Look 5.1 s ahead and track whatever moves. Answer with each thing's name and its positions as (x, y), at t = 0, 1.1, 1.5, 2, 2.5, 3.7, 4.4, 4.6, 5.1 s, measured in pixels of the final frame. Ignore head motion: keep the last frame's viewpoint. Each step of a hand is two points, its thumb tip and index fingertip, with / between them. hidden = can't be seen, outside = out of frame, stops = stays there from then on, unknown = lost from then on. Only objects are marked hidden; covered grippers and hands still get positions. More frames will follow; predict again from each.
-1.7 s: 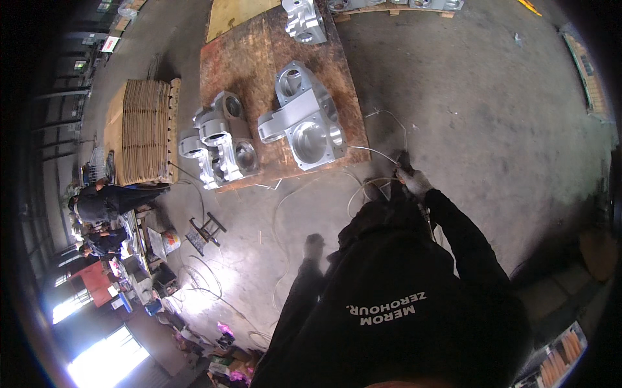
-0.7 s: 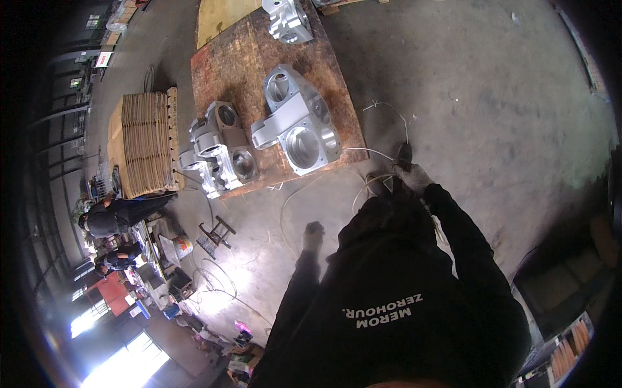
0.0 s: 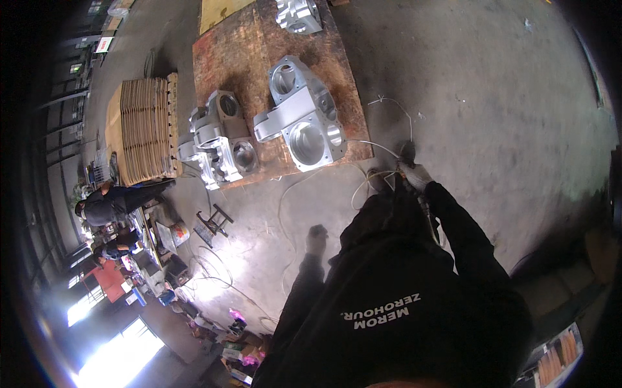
air blow gun with long curved nozzle: (404, 161) (392, 138) (395, 136) (385, 135) (389, 123) (380, 105) (383, 94) (376, 93) (381, 84)
left hand: (323, 229)/(322, 226) (321, 228)/(322, 227) (323, 216)/(322, 214) (327, 224)/(325, 220) (334, 219)/(333, 216) (310, 208)/(309, 206) (320, 195)/(320, 194) stops
right hand: (397, 165)/(399, 174) (385, 141)/(390, 151) (390, 137)/(395, 145) (382, 135)/(384, 141) (386, 123)/(389, 132) (374, 107)/(375, 113) (376, 95)/(382, 107) (372, 92)/(377, 104) (373, 85)/(378, 96)

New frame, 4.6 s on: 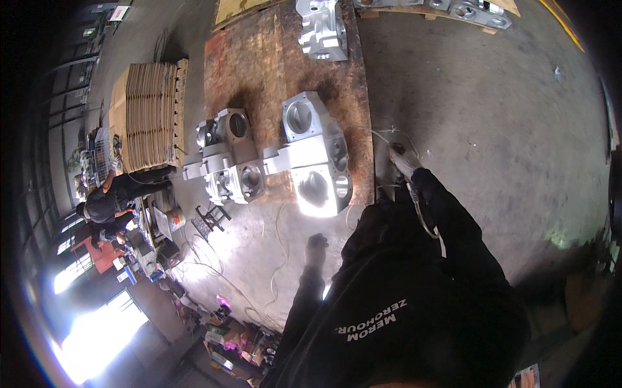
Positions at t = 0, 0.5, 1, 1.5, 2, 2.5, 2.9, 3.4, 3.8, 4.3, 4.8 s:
air blow gun with long curved nozzle: (396, 147) (402, 142) (396, 136) (400, 145) (393, 143) (399, 154) (401, 161) (400, 163) (393, 157) (406, 184) (390, 184)
left hand: (322, 239)/(322, 235) (324, 235)/(324, 231) (325, 239)/(324, 235) (331, 234)/(332, 232) (340, 236)/(339, 235) (337, 240)/(337, 237) (336, 242)/(336, 241) (329, 236)/(329, 234) (328, 244)/(328, 243) (329, 239)/(328, 237) (332, 254)/(332, 253)
right hand: (391, 147)/(394, 157) (394, 143)/(396, 153) (387, 137)/(393, 148) (394, 146)/(400, 158) (389, 141)/(397, 154) (397, 154)/(404, 168) (396, 160)/(404, 175) (393, 162)/(399, 176) (385, 155)/(393, 168) (400, 188)/(403, 195) (386, 184)/(391, 193)

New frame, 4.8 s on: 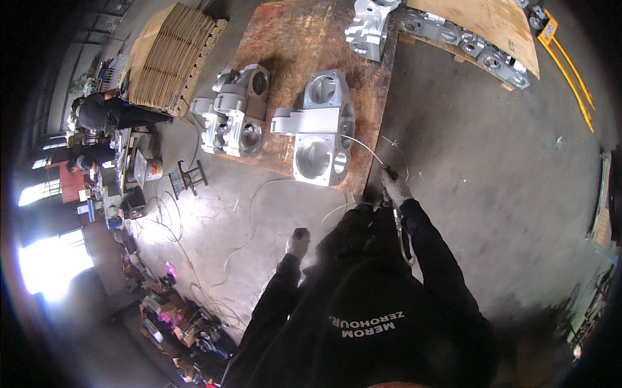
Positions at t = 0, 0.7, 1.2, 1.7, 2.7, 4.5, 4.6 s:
air blow gun with long curved nozzle: (389, 172) (398, 179) (398, 190) (402, 189) (385, 193) (401, 130) (401, 133)
left hand: (309, 231)/(308, 231) (302, 226)/(302, 226) (296, 235)/(296, 235) (292, 234)/(293, 234) (294, 231)/(294, 230) (329, 233)/(329, 230) (331, 231)/(331, 227)
right hand: (386, 170)/(387, 181) (392, 178)/(394, 190) (393, 189)/(392, 196) (392, 188)/(392, 196) (385, 194)/(388, 192) (397, 133)/(398, 131) (396, 137)/(397, 135)

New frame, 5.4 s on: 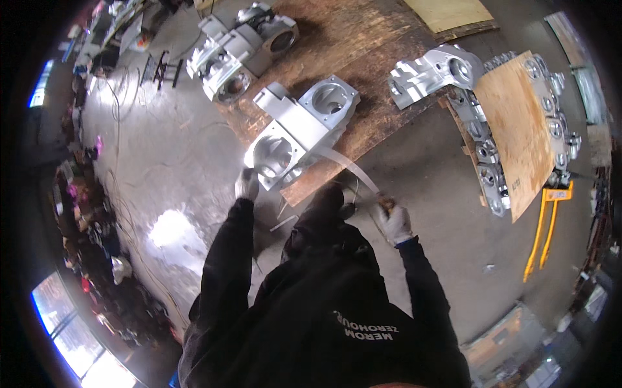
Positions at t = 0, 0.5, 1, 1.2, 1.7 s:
air blow gun with long curved nozzle: (385, 202) (407, 156) (405, 156) (428, 169) (411, 210)
silver machined metal housing: (299, 127) (309, 130) (309, 134) (315, 139) (336, 158)
left hand: (254, 170)/(253, 170) (269, 111)/(265, 106) (267, 115)/(275, 113) (277, 122)/(283, 126) (298, 156)/(296, 155)
right hand: (385, 201)/(387, 196) (398, 164)/(402, 158) (405, 155)/(411, 150) (421, 176)/(423, 170) (413, 207)/(419, 198)

